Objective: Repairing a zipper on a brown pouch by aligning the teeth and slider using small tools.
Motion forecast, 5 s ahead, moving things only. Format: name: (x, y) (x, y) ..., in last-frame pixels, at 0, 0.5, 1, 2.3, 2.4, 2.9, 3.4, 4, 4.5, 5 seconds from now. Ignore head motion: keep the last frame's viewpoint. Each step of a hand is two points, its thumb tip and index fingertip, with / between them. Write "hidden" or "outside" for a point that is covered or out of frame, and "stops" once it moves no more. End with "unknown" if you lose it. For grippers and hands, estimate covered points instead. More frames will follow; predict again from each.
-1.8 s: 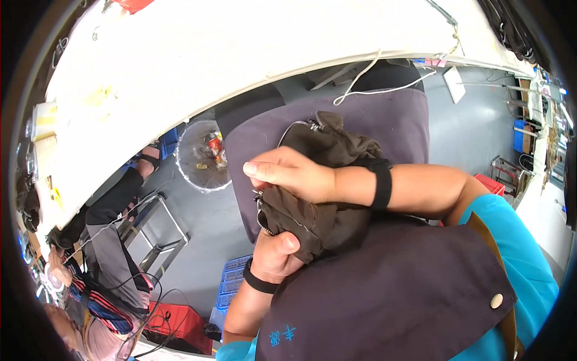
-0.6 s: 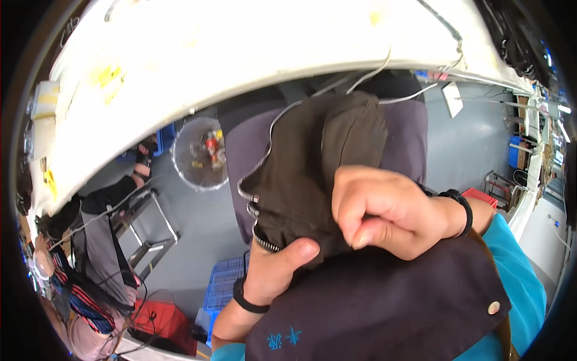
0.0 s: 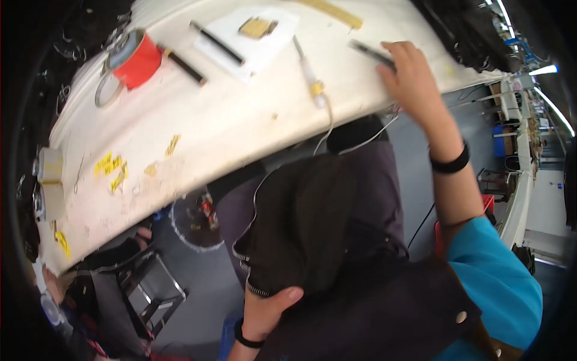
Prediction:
brown zippered pouch: (298, 224) (286, 236) (275, 235) (281, 231) (282, 232) (283, 226) (282, 231) (281, 234) (289, 263) (291, 257)
metal thread snips: (376, 55) (341, 208) (316, 260) (328, 251) (330, 249) (328, 281) (361, 256) (326, 227) (275, 242) (273, 217)
left hand: (299, 288)/(280, 252) (290, 288)/(279, 249) (292, 288)/(281, 258) (301, 277)/(289, 258) (301, 277)/(289, 258) (297, 279)/(289, 255) (294, 275)/(280, 249) (285, 282)/(272, 240) (297, 280)/(281, 248) (312, 283)/(303, 262)
right hand: (388, 63)/(387, 47) (346, 219)/(327, 205) (322, 274)/(328, 240) (326, 260)/(337, 237) (329, 259)/(338, 237) (315, 262)/(306, 258) (350, 288)/(346, 273) (312, 258)/(316, 226) (265, 255)/(289, 242) (259, 219)/(289, 247)

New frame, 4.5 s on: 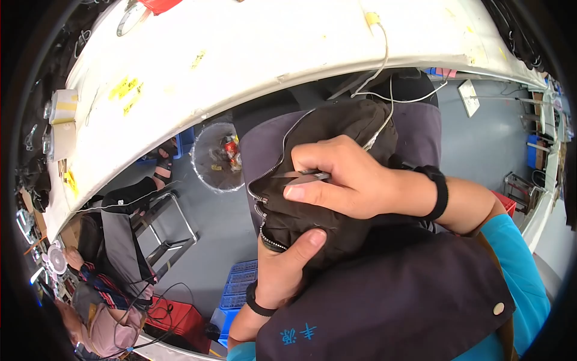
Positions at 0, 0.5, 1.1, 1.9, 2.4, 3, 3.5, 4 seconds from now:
brown zippered pouch: (316, 208) (319, 202) (321, 200) (343, 256) (334, 230) (329, 203) (325, 198) (332, 198)
metal thread snips: (305, 178) (305, 150) (262, 155) (243, 155) (333, 115) (406, 44) (443, 12) (443, 12)
left hand: (321, 231)/(307, 190) (339, 237)/(333, 209) (322, 228)/(319, 217) (367, 276)/(356, 241) (331, 252)/(320, 232) (334, 246)/(319, 221) (345, 251)/(327, 220) (333, 243)/(317, 215)
right hand: (290, 192)/(320, 182) (288, 150)/(318, 190) (252, 162)/(254, 170) (230, 165)/(238, 207) (313, 133)/(309, 160) (400, 6)/outside (375, 234)/(367, 223) (382, 50)/(387, 45)

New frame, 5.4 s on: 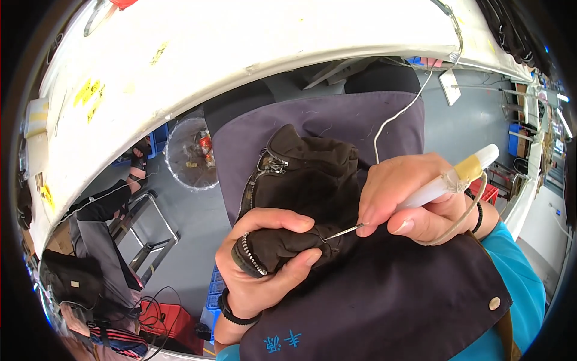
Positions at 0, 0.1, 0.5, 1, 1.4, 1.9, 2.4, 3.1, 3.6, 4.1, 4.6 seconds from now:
brown zippered pouch: (304, 200) (303, 199) (300, 200) (302, 199) (298, 198) (296, 196) (312, 198) (312, 197) (300, 195) (315, 199) (312, 199)
metal thread snips: (439, 5) (439, 5) (439, 5) (439, 5) (439, 5) (439, 5) (439, 5) (439, 5) (439, 5) (462, 8) (488, 15)
white corded needle-tip pen tool: (428, 190) (429, 190) (360, 164) (410, 192) (373, 249) (372, 237) (442, 88) (395, 2) stops
right hand: (382, 230)/(369, 219) (382, 228)/(370, 217) (356, 169)/(338, 198) (378, 204)/(349, 191) (345, 246)/(334, 234) (337, 226)/(332, 220) (388, 84)/(385, 45) (417, 1)/outside (330, 233)/(338, 223) (435, 18)/(436, 24) (479, 20)/(471, 12)

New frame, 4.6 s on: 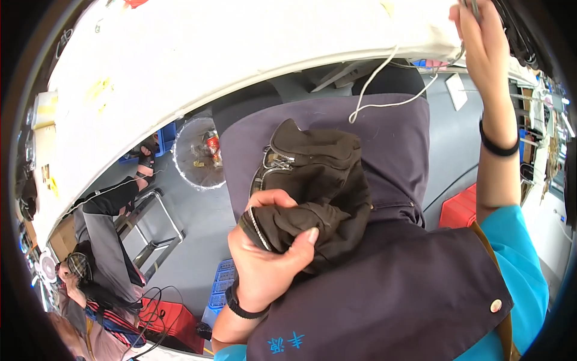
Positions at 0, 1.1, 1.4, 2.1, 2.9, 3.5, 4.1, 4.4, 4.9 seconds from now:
brown zippered pouch: (309, 194) (310, 221) (308, 224) (308, 195) (307, 196) (307, 192) (306, 203) (310, 233) (314, 196)
metal thread snips: (472, 7) (322, 169) (322, 166) (326, 201) (326, 193) (318, 198) (332, 175) (303, 175) outside
left hand: (310, 230)/(290, 204) (308, 242)/(320, 194) (294, 238)/(302, 214) (283, 230)/(283, 219) (282, 225)/(284, 206) (281, 228)/(281, 205) (283, 223)/(284, 199) (283, 219)/(291, 193) (274, 229)/(279, 197)
right hand: (465, 15)/(457, 7) (309, 226)/(313, 192) (309, 205)/(304, 179) (323, 223)/(332, 187) (323, 209)/(327, 187) (318, 218)/(329, 190) (327, 197)/(329, 175) (285, 208)/(293, 179) outside

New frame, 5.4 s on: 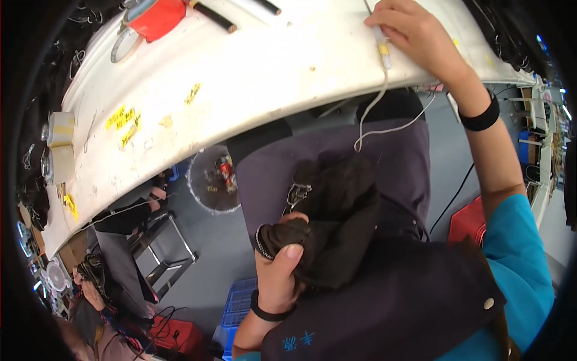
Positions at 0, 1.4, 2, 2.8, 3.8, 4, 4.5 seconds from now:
brown zippered pouch: (326, 218) (318, 221) (315, 215) (314, 219) stops
white corded needle-tip pen tool: (380, 38) (403, 201) (391, 279) (392, 287) (389, 280) (392, 280) (394, 283)
right hand: (385, 25)/(385, 22) (372, 229)/(368, 209) (336, 255)/(335, 250) (337, 259)/(339, 255) (333, 259)/(336, 252) (335, 262)/(338, 254) (339, 259)/(342, 255)

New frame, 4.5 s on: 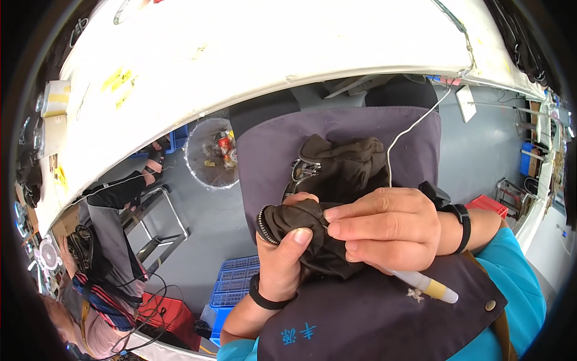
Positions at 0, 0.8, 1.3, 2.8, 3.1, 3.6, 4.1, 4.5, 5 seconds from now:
brown zippered pouch: (323, 199) (301, 202) (263, 209) (278, 211) (257, 193) (264, 178) (254, 165) (259, 182) (309, 194)
white corded needle-tip pen tool: (406, 275) (378, 223) (358, 222) (352, 194) (363, 148) (381, 174) (332, 224) (353, 237) (372, 233)
left hand: (304, 233)/(306, 201) (246, 223)/(256, 166) (241, 281)/(201, 216) (223, 242)/(256, 181) (196, 238)/(214, 191) (199, 229)/(213, 187) (196, 235)/(212, 184) (283, 254)/(254, 267) (268, 242)/(277, 240)
right hand: (350, 244)/(355, 240) (344, 254)/(329, 208) (310, 235)/(310, 210) (297, 179)/(304, 166) (316, 124)/(319, 119) (322, 161)/(348, 114) (298, 198)/(285, 193) (314, 212)/(314, 219) (323, 242)/(319, 225)

